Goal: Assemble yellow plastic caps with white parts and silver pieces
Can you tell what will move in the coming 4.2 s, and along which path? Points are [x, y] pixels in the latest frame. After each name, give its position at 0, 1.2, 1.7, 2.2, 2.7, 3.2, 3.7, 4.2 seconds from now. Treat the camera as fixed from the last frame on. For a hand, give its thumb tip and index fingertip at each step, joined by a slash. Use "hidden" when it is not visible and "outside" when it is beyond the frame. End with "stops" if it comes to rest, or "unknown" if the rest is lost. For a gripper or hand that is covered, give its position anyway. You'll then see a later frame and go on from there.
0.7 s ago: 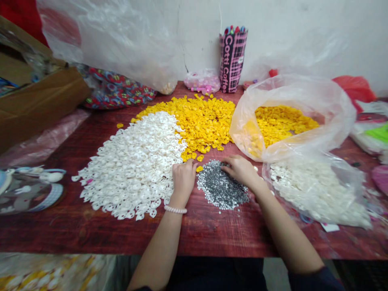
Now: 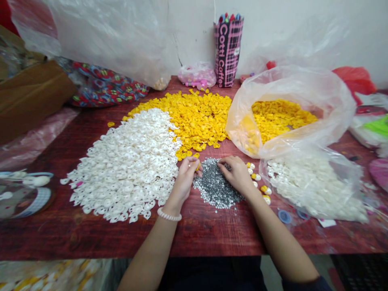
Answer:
yellow plastic cap shell: [197, 169] [212, 168] [213, 168] [214, 169] [214, 168] [216, 170] [213, 170] [210, 168]
small yellow plastic piece: hidden hidden hidden hidden hidden [265, 138] [246, 165] hidden
left hand: [200, 161]/[200, 162] [210, 166]/[209, 167] [214, 170]/[216, 162] [216, 171]/[216, 159] [213, 170]/[216, 161] [218, 174]/[219, 167] [215, 170]/[215, 170] [211, 166]/[214, 168]
right hand: [220, 165]/[218, 165] [217, 169]/[212, 167] [221, 168]/[215, 164] [221, 170]/[213, 164] [274, 133]/[272, 127] [266, 136]/[265, 134] [236, 159]/[234, 156] [220, 173]/[219, 174]

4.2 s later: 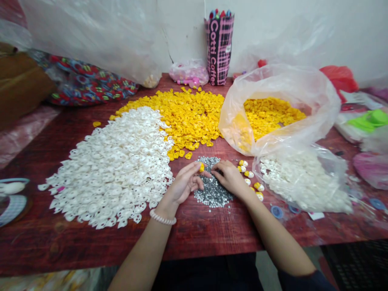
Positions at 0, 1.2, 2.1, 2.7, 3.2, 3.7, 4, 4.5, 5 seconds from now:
yellow plastic cap shell: [202, 167] [211, 170] [213, 173] [213, 174] [212, 175] [212, 175] [212, 174] [207, 171] [193, 161]
yellow plastic cap cover: hidden hidden hidden hidden hidden hidden hidden [257, 135] [193, 184]
left hand: [203, 166]/[206, 167] [210, 171]/[213, 165] [215, 175]/[217, 169] [215, 176]/[217, 169] [213, 176]/[216, 171] [212, 176]/[216, 171] [211, 175]/[215, 168] [207, 172]/[210, 166] [191, 162]/[192, 160]
right hand: [213, 172]/[212, 173] [220, 166]/[217, 166] [217, 172]/[212, 169] [218, 173]/[213, 170] [218, 173]/[212, 171] [223, 169]/[215, 163] [259, 137]/[256, 132] [257, 132]/[257, 131] [197, 188]/[193, 182]

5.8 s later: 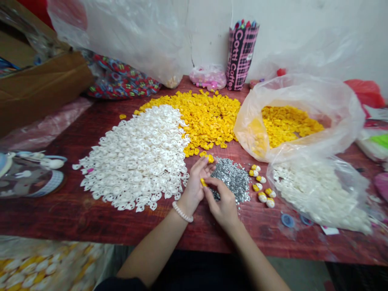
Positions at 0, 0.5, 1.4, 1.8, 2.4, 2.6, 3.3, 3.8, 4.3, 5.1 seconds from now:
yellow plastic cap shell: [210, 159] [212, 158] [216, 160] [218, 160] [219, 163] [223, 168] [229, 170] [234, 176] [234, 177] [236, 180]
yellow plastic cap cover: [203, 183] [209, 175] [219, 160] [221, 160] [221, 164] [226, 168] [231, 171] [235, 177] [235, 178] [237, 180]
left hand: [209, 158]/[210, 157] [212, 160]/[211, 155] [219, 165]/[218, 158] [220, 165]/[219, 159] [222, 167]/[222, 163] [223, 169]/[224, 167] [232, 175]/[228, 165] [231, 177]/[233, 171] [231, 179]/[231, 167] [233, 181]/[236, 176]
right hand: [208, 189]/[203, 181] [207, 188]/[200, 182] [225, 165]/[219, 157] [226, 165]/[219, 157] [226, 171]/[219, 160] [226, 174]/[221, 163] [232, 178]/[229, 166] [233, 182]/[231, 172] [232, 184]/[232, 171] [236, 185]/[232, 179]

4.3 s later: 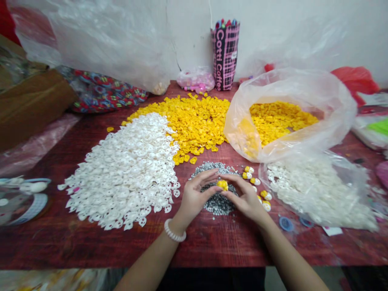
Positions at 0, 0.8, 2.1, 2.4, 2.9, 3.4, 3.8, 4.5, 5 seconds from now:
yellow plastic cap shell: [222, 185] [225, 188] [226, 192] [224, 191] [222, 190] [209, 179] [229, 174] stops
yellow plastic cap cover: [224, 186] [226, 188] [227, 192] [225, 191] [222, 190] [210, 179] [229, 174] stops
white plastic shell: hidden hidden hidden hidden hidden hidden hidden [182, 159] [205, 183]
left hand: [220, 188]/[219, 174] [222, 189]/[224, 184] [227, 191]/[228, 187] [226, 192]/[225, 185] [223, 190]/[219, 187] [215, 181]/[207, 182] [184, 167]/[182, 167] [188, 162]/[188, 161] [209, 175]/[212, 185]
right hand: [222, 192]/[220, 178] [224, 195]/[221, 187] [221, 200]/[231, 199] [219, 202]/[229, 199] [220, 196]/[224, 197] [214, 187]/[208, 178] [226, 180]/[229, 172] [223, 180]/[226, 170] [224, 180]/[222, 168]

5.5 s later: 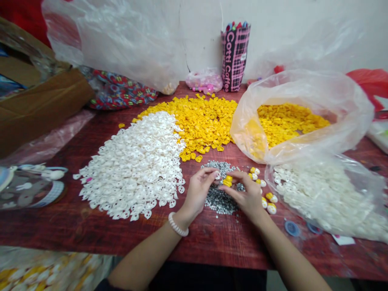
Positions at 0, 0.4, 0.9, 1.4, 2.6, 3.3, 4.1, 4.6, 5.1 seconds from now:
yellow plastic cap shell: [228, 181] [230, 181] [230, 183] [230, 186] [223, 178] [208, 170] [217, 181] [223, 185] [256, 193]
yellow plastic cap cover: [228, 181] [230, 181] [230, 183] [230, 186] [223, 178] [208, 170] [217, 181] [223, 185] [256, 193]
white plastic shell: [218, 175] [222, 180] [225, 182] [226, 185] [224, 184] [209, 175] [223, 184] [228, 187] [261, 196]
white plastic cover: hidden hidden hidden hidden [280, 177] [202, 192] [224, 183] [229, 187] [261, 196]
left hand: [218, 173]/[218, 170] [222, 179]/[224, 177] [223, 179]/[226, 181] [225, 181]/[227, 185] [221, 178]/[223, 178] [205, 169]/[209, 171] [222, 187]/[217, 182] [230, 190]/[221, 186] [219, 176]/[216, 174]
right hand: [222, 188]/[228, 176] [223, 187]/[230, 178] [223, 191]/[228, 180] [221, 194]/[229, 184] [279, 179]/[278, 176] [203, 197]/[200, 189] [228, 188]/[223, 177] [233, 194]/[228, 177] [259, 201]/[258, 190]

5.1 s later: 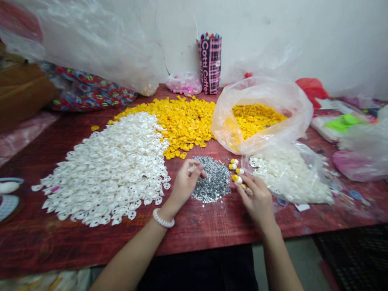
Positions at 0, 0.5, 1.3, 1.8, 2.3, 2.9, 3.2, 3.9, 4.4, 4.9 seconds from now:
yellow plastic cap shell: [235, 178] [242, 183] [252, 190] stops
yellow plastic cap cover: [235, 178] [242, 183] [252, 190] stops
white plastic shell: [239, 180] [245, 186] [254, 194] stops
white plastic cover: [239, 180] [245, 186] [254, 194] stops
yellow plastic cap shell: hidden hidden [193, 162] [202, 170] [204, 170] [205, 174] [208, 169] [202, 167] [193, 161] [195, 165]
yellow plastic cap cover: hidden hidden hidden hidden hidden hidden hidden [241, 133] [217, 164] [216, 166]
left hand: [202, 166]/[200, 165] [187, 156]/[183, 155] [193, 163]/[191, 164] [204, 171]/[200, 174] [203, 169]/[207, 165] [205, 170]/[208, 171] [207, 165]/[211, 167] [201, 165]/[202, 165] [191, 160]/[194, 161] [190, 161]/[193, 164]
right hand: [238, 185]/[237, 176] [248, 185]/[248, 176] [209, 178]/[208, 179] [208, 174]/[203, 172] [212, 169]/[208, 167] [211, 172]/[204, 168] [215, 169]/[208, 164] [240, 132]/[242, 133] [218, 165]/[212, 157] [195, 193]/[186, 187]

